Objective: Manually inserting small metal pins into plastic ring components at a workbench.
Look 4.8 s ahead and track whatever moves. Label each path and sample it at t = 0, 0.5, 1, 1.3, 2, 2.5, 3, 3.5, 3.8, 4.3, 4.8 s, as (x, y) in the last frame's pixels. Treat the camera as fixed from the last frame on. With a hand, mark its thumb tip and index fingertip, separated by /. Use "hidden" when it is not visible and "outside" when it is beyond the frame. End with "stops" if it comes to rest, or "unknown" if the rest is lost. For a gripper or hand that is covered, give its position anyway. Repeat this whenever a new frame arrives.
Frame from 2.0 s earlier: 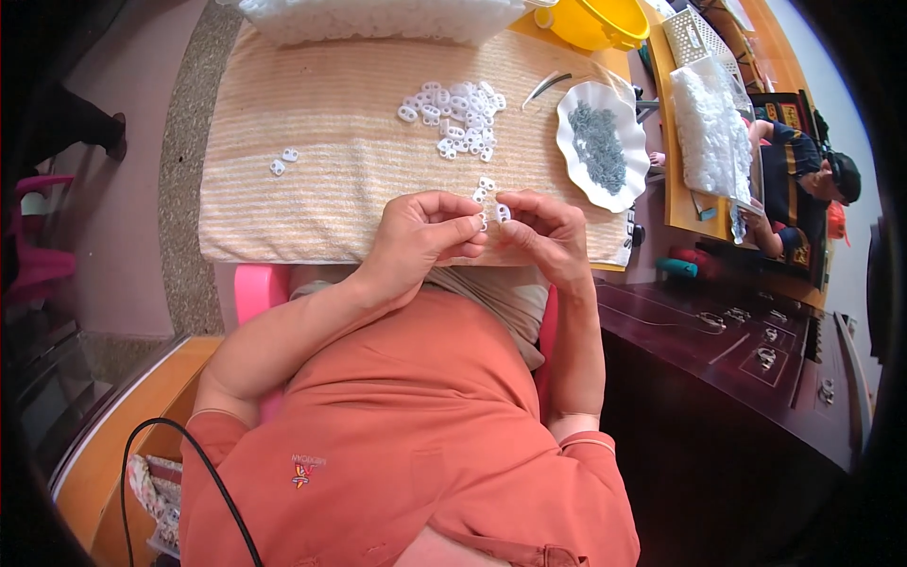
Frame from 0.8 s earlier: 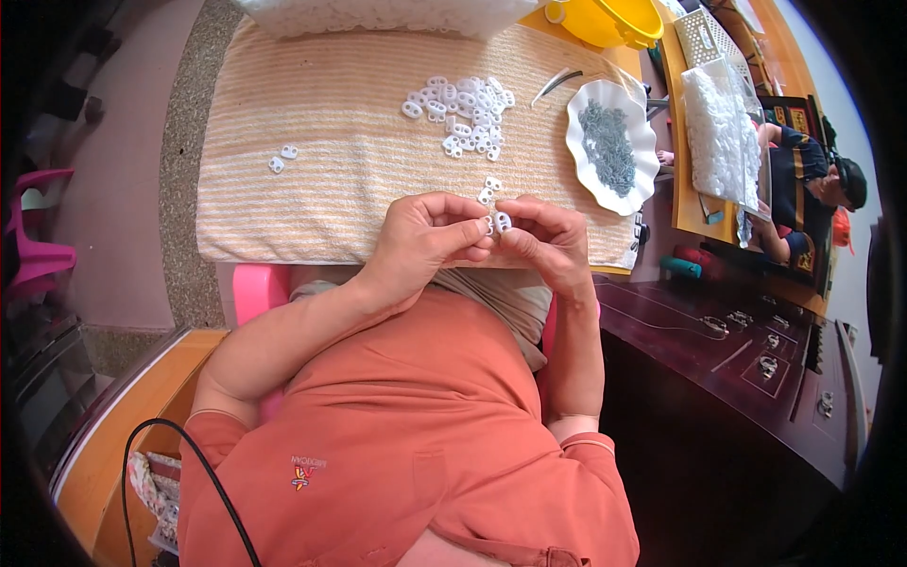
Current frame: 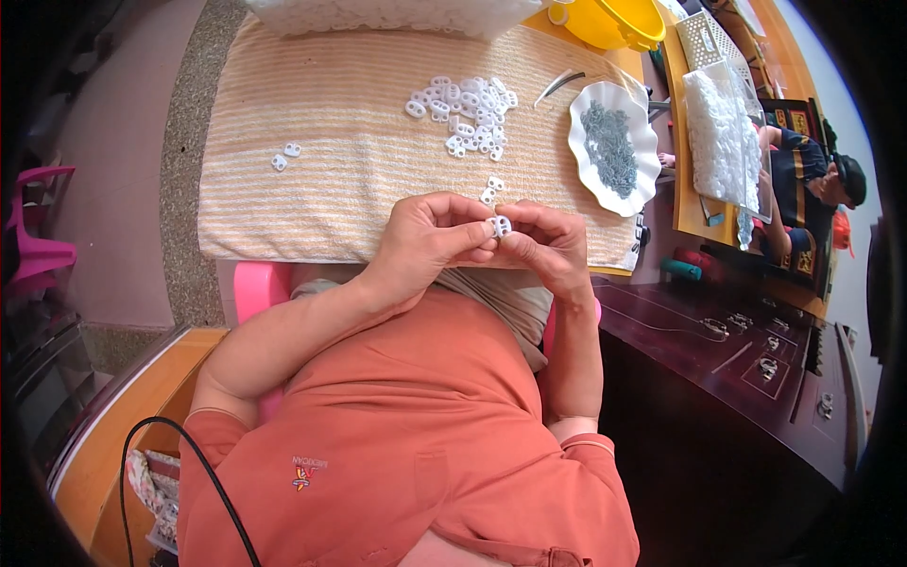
white plastic ring piece: (493, 227) (494, 227) (495, 229) (503, 231) (499, 247) (511, 236) (662, 17) hidden hidden hidden hidden
white plastic ring cover: (503, 225) (501, 226) (501, 228) (507, 231) (501, 246) (513, 237) (662, 17) hidden hidden hidden hidden
white plastic ring piece: (496, 184) (496, 184) (496, 184) (496, 184) (496, 184) (496, 184) (496, 184) (496, 184) (496, 184) (490, 186) (491, 216)
left hand: (485, 224)/(491, 217) (486, 225)/(491, 219) (486, 229)/(491, 222) (493, 234)/(498, 223) (495, 250)/(486, 248) (494, 231)/(494, 231) (492, 224)/(492, 227) (471, 186)/(472, 190) (470, 189)/(470, 193) (469, 187)/(470, 190) (480, 212)/(483, 209)
right hand: (507, 240)/(498, 209) (502, 241)/(497, 211) (503, 241)/(498, 210) (508, 242)/(504, 212) (498, 262)/(495, 234) (509, 244)/(512, 231) (664, 33)/(678, 19) (528, 165)/(525, 151) (510, 192)/(505, 176) (507, 194)/(506, 186) (503, 222)/(502, 210)

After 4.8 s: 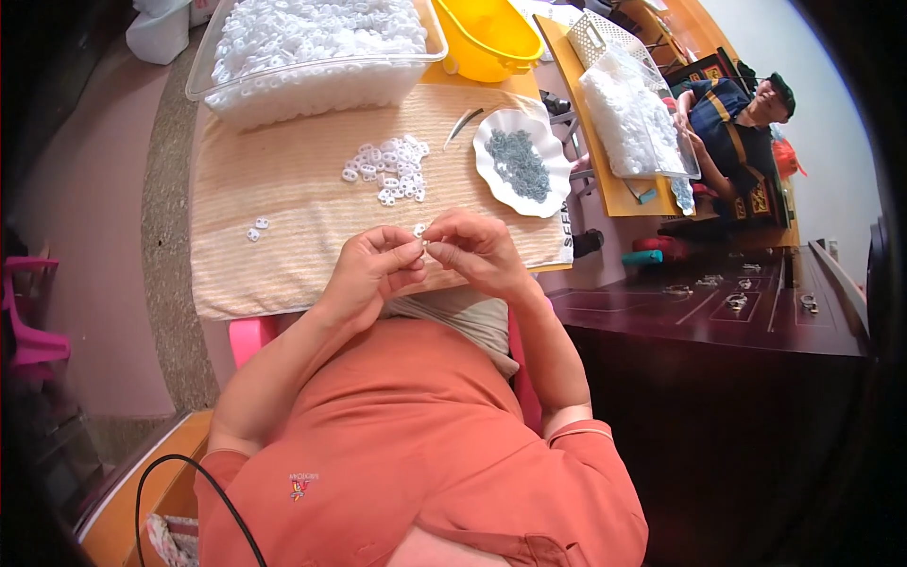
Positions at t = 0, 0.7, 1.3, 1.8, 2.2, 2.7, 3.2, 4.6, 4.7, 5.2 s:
right hand: (436, 248)/(433, 238) (511, 179)/(512, 178) (514, 178)/(512, 178) (508, 173)/(507, 164) (510, 170)/(504, 164) (514, 173)/(509, 163) (521, 175)/(518, 167) (449, 547)/(470, 504) outside/(474, 536) (454, 254)/(458, 248)

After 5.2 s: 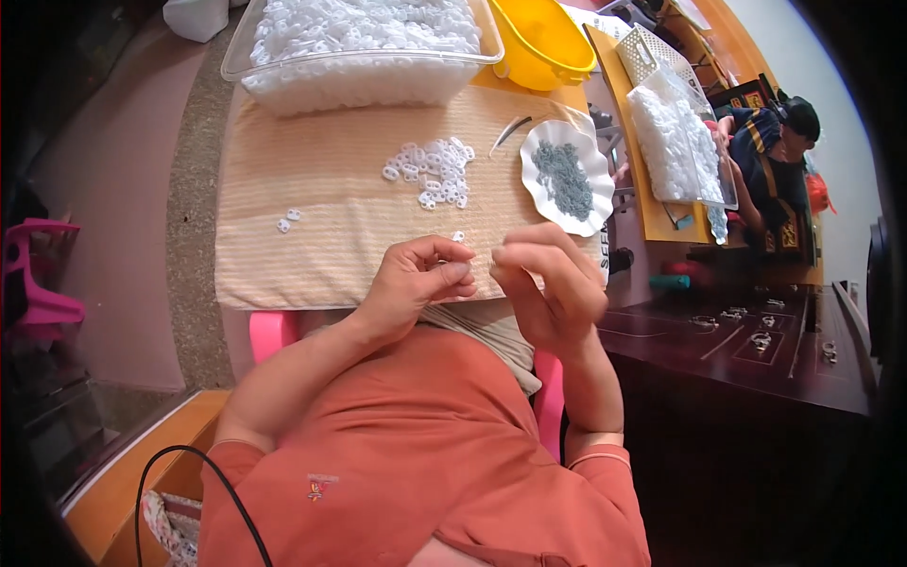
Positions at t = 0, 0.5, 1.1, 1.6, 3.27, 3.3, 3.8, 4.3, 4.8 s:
right hand: (496, 269)/(501, 265) (482, 266)/(485, 258) (478, 273)/(473, 270) (473, 267)/(470, 263) (477, 256)/(472, 252) stops

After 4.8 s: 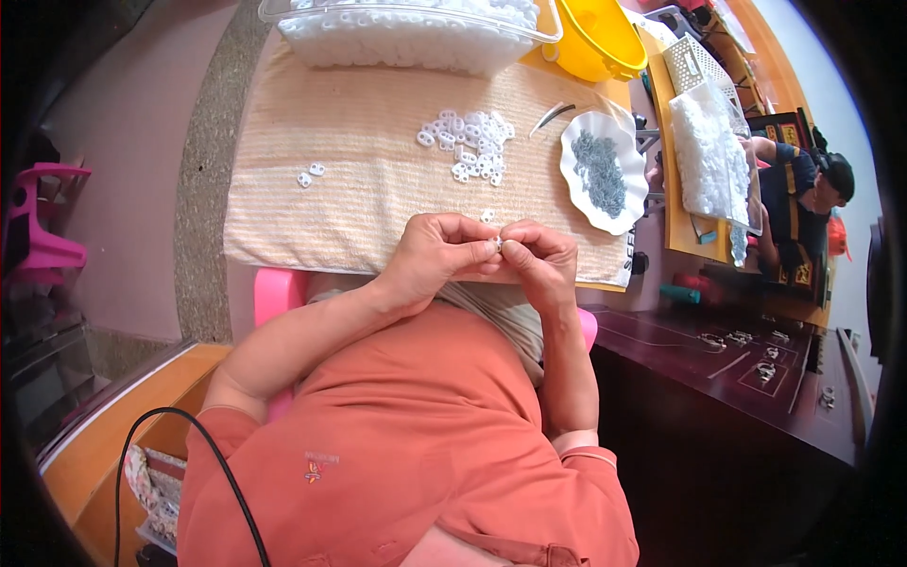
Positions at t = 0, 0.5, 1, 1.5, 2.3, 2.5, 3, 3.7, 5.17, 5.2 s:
white plastic ring piece: (496, 244) (496, 243) (491, 229) (488, 228) (487, 225) (487, 224) (487, 226) (489, 230) stops
white plastic ring cover: hidden hidden hidden hidden (525, 186) (519, 198) (511, 215) (505, 224) stops
left hand: (491, 246)/(499, 238) (490, 243)/(496, 236) (483, 229)/(485, 223) (481, 225)/(485, 219) (478, 223)/(483, 215) (477, 222)/(482, 214) (478, 224)/(484, 217) (480, 229)/(486, 220) stops
right hand: (507, 245)/(503, 239) (509, 242)/(503, 237) (522, 159)/(522, 146) (519, 142)/(518, 132) (524, 197)/(523, 176) (517, 209)/(517, 186) (514, 227)/(510, 200) (507, 235)/(503, 211) stops

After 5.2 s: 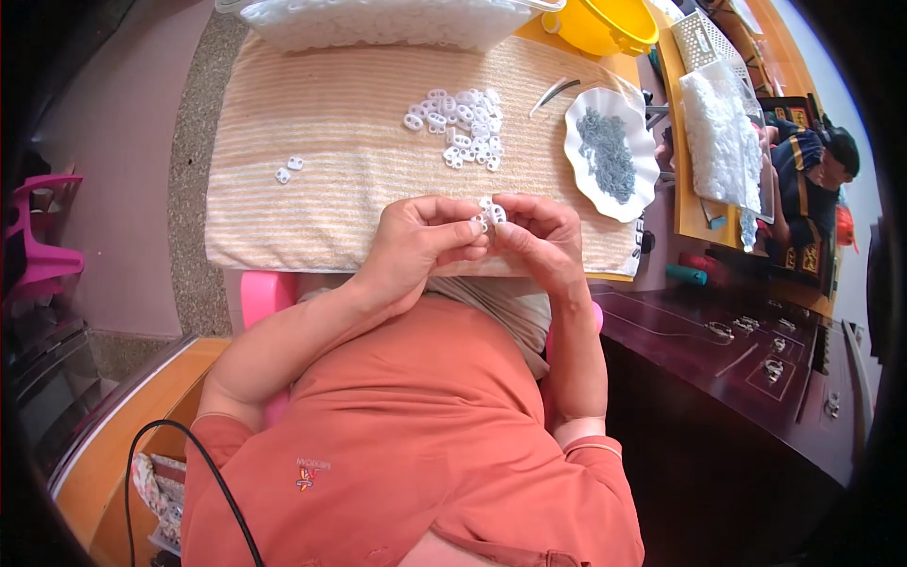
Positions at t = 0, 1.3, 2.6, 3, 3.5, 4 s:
white plastic ring piece: (480, 224) (480, 225) (493, 232) (497, 239) (497, 239) (673, 53)
white plastic ring cover: (497, 214) (493, 219) (500, 231) (500, 238) (499, 238) (673, 53)
left hand: (473, 224)/(479, 213) (473, 225)/(478, 217) (488, 234)/(483, 232) (491, 241)/(483, 240) (489, 241)/(485, 240) (482, 223)/(485, 221)
right hand: (502, 229)/(495, 200) (498, 235)/(491, 204) (502, 249)/(498, 214) (501, 258)/(496, 227) (499, 255)/(495, 232) (665, 61)/(673, 55)

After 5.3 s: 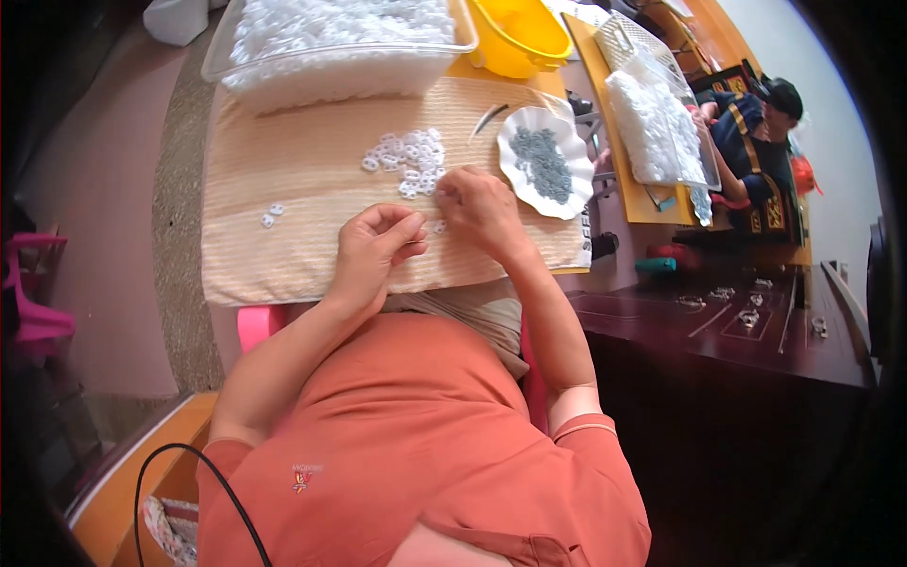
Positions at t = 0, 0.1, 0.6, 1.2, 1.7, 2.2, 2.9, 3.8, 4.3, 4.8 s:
white plastic ring piece: hidden (437, 193) (433, 227) (445, 241) (442, 236) (442, 238) hidden (443, 242) stops
left hand: (415, 219)/(415, 216) (414, 220)/(413, 217) (426, 229)/(424, 221) (437, 239)/(442, 236) stops
right hand: (448, 196)/(448, 189) (447, 199)/(442, 188) (437, 242)/(438, 232) (483, 223)/(483, 212) (522, 203)/(536, 187) (517, 204)/(532, 185) (519, 206)/(529, 192) (519, 200)/(520, 195) (526, 200)/(526, 192) (540, 194)/(544, 183)

